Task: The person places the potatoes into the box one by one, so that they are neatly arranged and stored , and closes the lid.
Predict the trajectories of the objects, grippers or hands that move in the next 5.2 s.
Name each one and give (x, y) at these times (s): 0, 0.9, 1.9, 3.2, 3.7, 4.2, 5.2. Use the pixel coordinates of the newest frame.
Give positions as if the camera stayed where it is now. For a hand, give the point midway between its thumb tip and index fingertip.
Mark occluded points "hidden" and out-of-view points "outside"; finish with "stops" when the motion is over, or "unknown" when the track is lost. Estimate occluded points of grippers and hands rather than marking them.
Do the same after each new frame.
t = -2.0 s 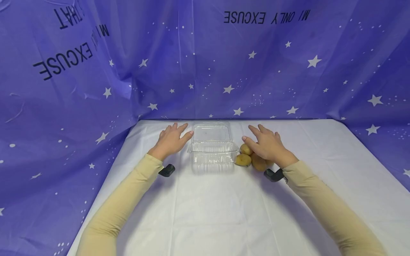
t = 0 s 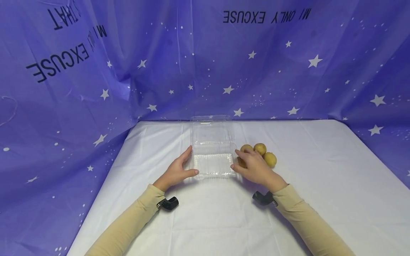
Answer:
right hand: (233, 159) (233, 159) (241, 152) (270, 158) (269, 158) (269, 158) (269, 150)

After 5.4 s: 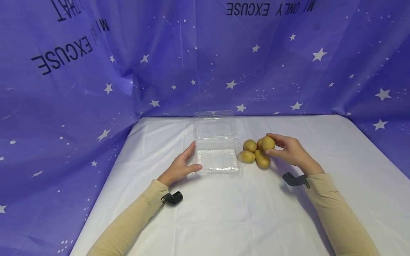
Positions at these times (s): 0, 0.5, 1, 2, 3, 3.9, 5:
small round yellow potato: (268, 144) (249, 140) (228, 141) (206, 150) (202, 155) stops
right hand: (267, 143) (247, 141) (227, 142) (203, 152) (201, 156) (220, 141) (270, 134)

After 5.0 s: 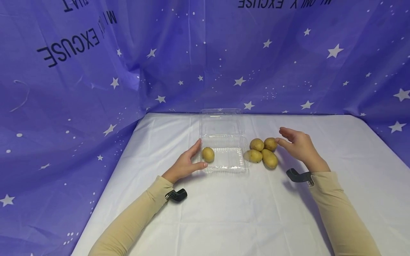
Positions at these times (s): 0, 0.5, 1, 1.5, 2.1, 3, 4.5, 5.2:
round brownish potato: (270, 144) (270, 144) (270, 143) (270, 143) (270, 144) (270, 137) (224, 132) (220, 145)
right hand: (279, 134) (276, 138) (272, 141) (271, 142) (271, 142) (271, 137) (223, 132) (219, 145)

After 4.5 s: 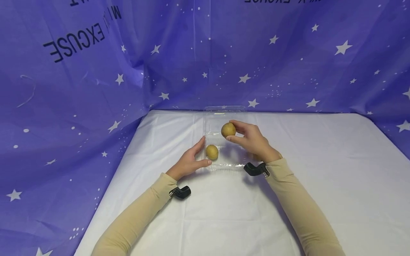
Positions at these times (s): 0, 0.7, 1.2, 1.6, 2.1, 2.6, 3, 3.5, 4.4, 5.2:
round brownish potato: (229, 130) (224, 143) (223, 146) (224, 146) (224, 149) (224, 148) (225, 148) (228, 151) stops
right hand: (227, 130) (223, 142) (222, 145) (222, 146) (222, 148) (222, 148) (224, 145) (240, 132) (284, 137) (273, 153)

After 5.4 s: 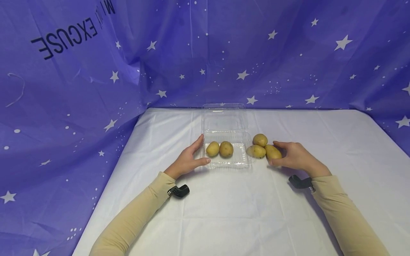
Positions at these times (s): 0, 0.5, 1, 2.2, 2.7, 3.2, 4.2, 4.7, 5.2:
long oval yellow potato: (273, 154) (273, 153) (275, 152) (276, 151) (279, 149) (278, 147) (260, 143) (241, 146) (225, 149)
right hand: (272, 153) (272, 154) (277, 153) (275, 153) (278, 150) (277, 148) (258, 144) (238, 148) (222, 151)

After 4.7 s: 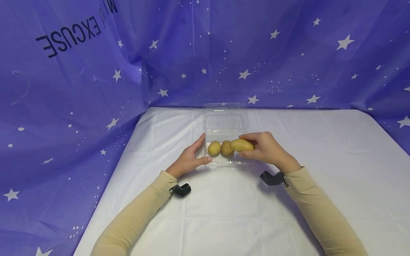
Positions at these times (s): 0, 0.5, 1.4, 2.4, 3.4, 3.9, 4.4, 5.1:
long oval yellow potato: (242, 145) (226, 148) (220, 153) stops
right hand: (240, 147) (223, 150) (217, 153) (226, 147) (267, 129) (267, 133) (264, 137) (262, 137)

